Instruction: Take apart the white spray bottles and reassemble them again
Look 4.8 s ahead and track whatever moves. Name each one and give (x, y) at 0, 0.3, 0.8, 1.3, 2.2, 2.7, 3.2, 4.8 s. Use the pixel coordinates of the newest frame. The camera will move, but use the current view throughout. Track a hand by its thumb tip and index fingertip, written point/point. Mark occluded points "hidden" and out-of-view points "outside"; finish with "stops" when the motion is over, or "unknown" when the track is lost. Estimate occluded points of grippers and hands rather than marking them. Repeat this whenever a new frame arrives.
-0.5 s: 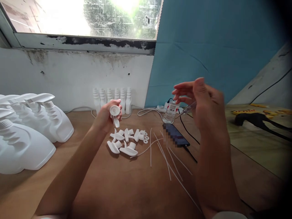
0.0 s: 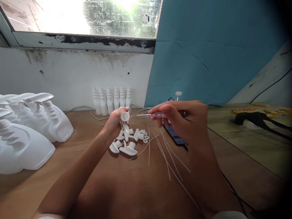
white trigger spray head: (125, 119) (125, 118) (119, 114) (115, 114) (119, 116) (113, 121) (106, 136) (103, 138)
small screwdriver: (153, 115) (149, 118) (141, 120) (139, 117) (143, 111) (154, 113) (157, 138) (168, 134)
white ring gasket: hidden hidden hidden hidden hidden (135, 112) (141, 151) (141, 151)
left hand: (130, 108)/(128, 114) (129, 107)/(125, 112) (120, 102)/(117, 109) (118, 102)/(115, 109) (125, 107)/(122, 112) (116, 113)/(115, 118) (105, 133)/(106, 133) unknown
right hand: (159, 106)/(153, 118) (140, 118)/(145, 123) (135, 118)/(142, 126) (136, 115)/(141, 124) (145, 103)/(146, 113) (157, 107)/(154, 114) (154, 129)/(154, 138) (169, 123)/(170, 131)

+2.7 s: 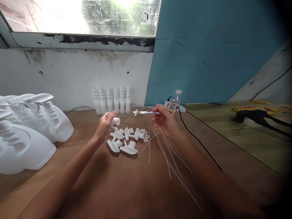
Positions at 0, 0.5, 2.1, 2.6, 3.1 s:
white trigger spray head: (113, 121) (106, 136) (104, 138) stops
small screwdriver: (154, 113) (157, 138) (168, 133) (167, 134) (165, 136)
white ring gasket: (136, 112) (141, 150) stops
white plastic bottle: (28, 147) (28, 147) (28, 147) (28, 147) (58, 145)
white trigger spray head: hidden hidden outside outside (26, 115)
white plastic bottle: hidden hidden outside (17, 155) (34, 153)
left hand: (116, 113)/(115, 118) (106, 132)/(106, 133) unknown
right hand: (156, 106)/(154, 113) (155, 129)/(155, 137) (169, 122)/(170, 130) (167, 123)/(168, 132) (166, 124)/(166, 133)

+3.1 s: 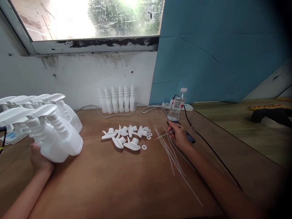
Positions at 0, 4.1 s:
white plastic bottle: (69, 136) (89, 133)
white trigger spray head: (45, 111) (76, 109)
white plastic bottle: (50, 144) (78, 140)
left hand: (40, 143)/(44, 145) (84, 110)/(70, 113)

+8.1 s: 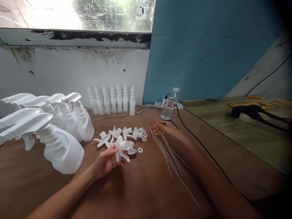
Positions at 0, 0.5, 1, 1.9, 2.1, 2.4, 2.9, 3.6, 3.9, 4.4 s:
small screwdriver: (163, 124) (163, 127) (147, 133) (135, 155) (139, 158) (139, 157) (134, 158) (135, 157) (136, 161) (136, 158)
white trigger spray head: (122, 148) (122, 155) (122, 156) (116, 150) (118, 150) (116, 153) (115, 154) (115, 154) (118, 150) (116, 153)
left hand: (119, 149)/(124, 147) (122, 150)/(125, 153) (120, 147)/(127, 151) (118, 143)/(116, 150) (120, 144)/(118, 150) (119, 144)/(117, 151) (116, 144)/(115, 153) (117, 144)/(115, 153) (120, 145)/(118, 151) (117, 144)/(114, 154)
right hand: (154, 122)/(154, 124) (164, 116)/(159, 126) (146, 129)/(143, 133) (141, 160)/(134, 161) (142, 163)/(138, 166) (140, 161)/(138, 167) (138, 165)/(137, 171) (138, 163)/(137, 169) (139, 169)/(139, 173) (137, 162)/(137, 170)

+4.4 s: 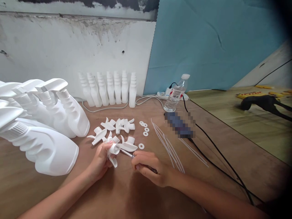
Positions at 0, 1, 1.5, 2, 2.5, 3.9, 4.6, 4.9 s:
small screwdriver: (138, 159) (138, 152) (137, 152) (148, 148) (149, 144) (151, 126) (153, 131) (200, 118)
white trigger spray head: (114, 152) (112, 155) (113, 155) (116, 150) (129, 163) (141, 171) stops
white ring gasket: hidden hidden (114, 150) (134, 129) (139, 133) (141, 135) stops
white plastic bottle: (51, 150) (51, 150) (51, 150) (51, 150) (51, 150) hidden (101, 209) (98, 205)
white trigger spray head: (11, 119) (11, 119) (11, 119) (11, 119) (11, 119) hidden (151, 209) (156, 213)
left hand: (114, 142)/(112, 152) (115, 142)/(116, 151) (115, 142)/(116, 152) (112, 142)/(118, 149) (130, 171)/(136, 156) unknown
right hand: (139, 165)/(139, 174) (143, 159)/(142, 163) (140, 158)/(138, 162) (145, 149)/(140, 152) (146, 141)/(146, 150) (157, 119)/(146, 115) (143, 120)/(131, 124) (174, 100)/(156, 111)

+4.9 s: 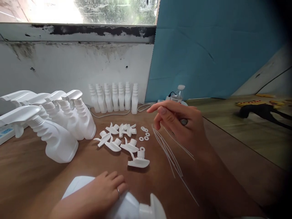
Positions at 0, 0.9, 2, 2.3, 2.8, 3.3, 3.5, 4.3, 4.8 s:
small screwdriver: (176, 120) (184, 108) (222, 107) (246, 100) (226, 108) hidden hidden hidden (155, 138)
white plastic bottle: (103, 200) (143, 147) (125, 140) (129, 104) stops
white trigger spray head: (155, 209) (155, 114) outside outside (246, 46) (131, 121) (132, 141) (132, 189) (129, 165)
thin plastic dip tube: hidden hidden (195, 88) (232, 104) (201, 113) (187, 126) (184, 130) (175, 138) hidden
left hand: (114, 208)/(125, 193) (160, 139)/(151, 132) (138, 119)/(142, 119) (129, 94)/(122, 90) (134, 99)/(126, 96) (136, 106)/(140, 109) (140, 135)/(138, 129) (137, 171)/(146, 176) (128, 153)/(134, 152)
right hand: (160, 109)/(150, 116) (157, 125)/(158, 106) (267, 62)/(258, 53) outside (254, 66)/(247, 82) (152, 118)/(162, 126) (142, 140)/(147, 144) (166, 123)/(164, 119) (157, 127)/(153, 137)

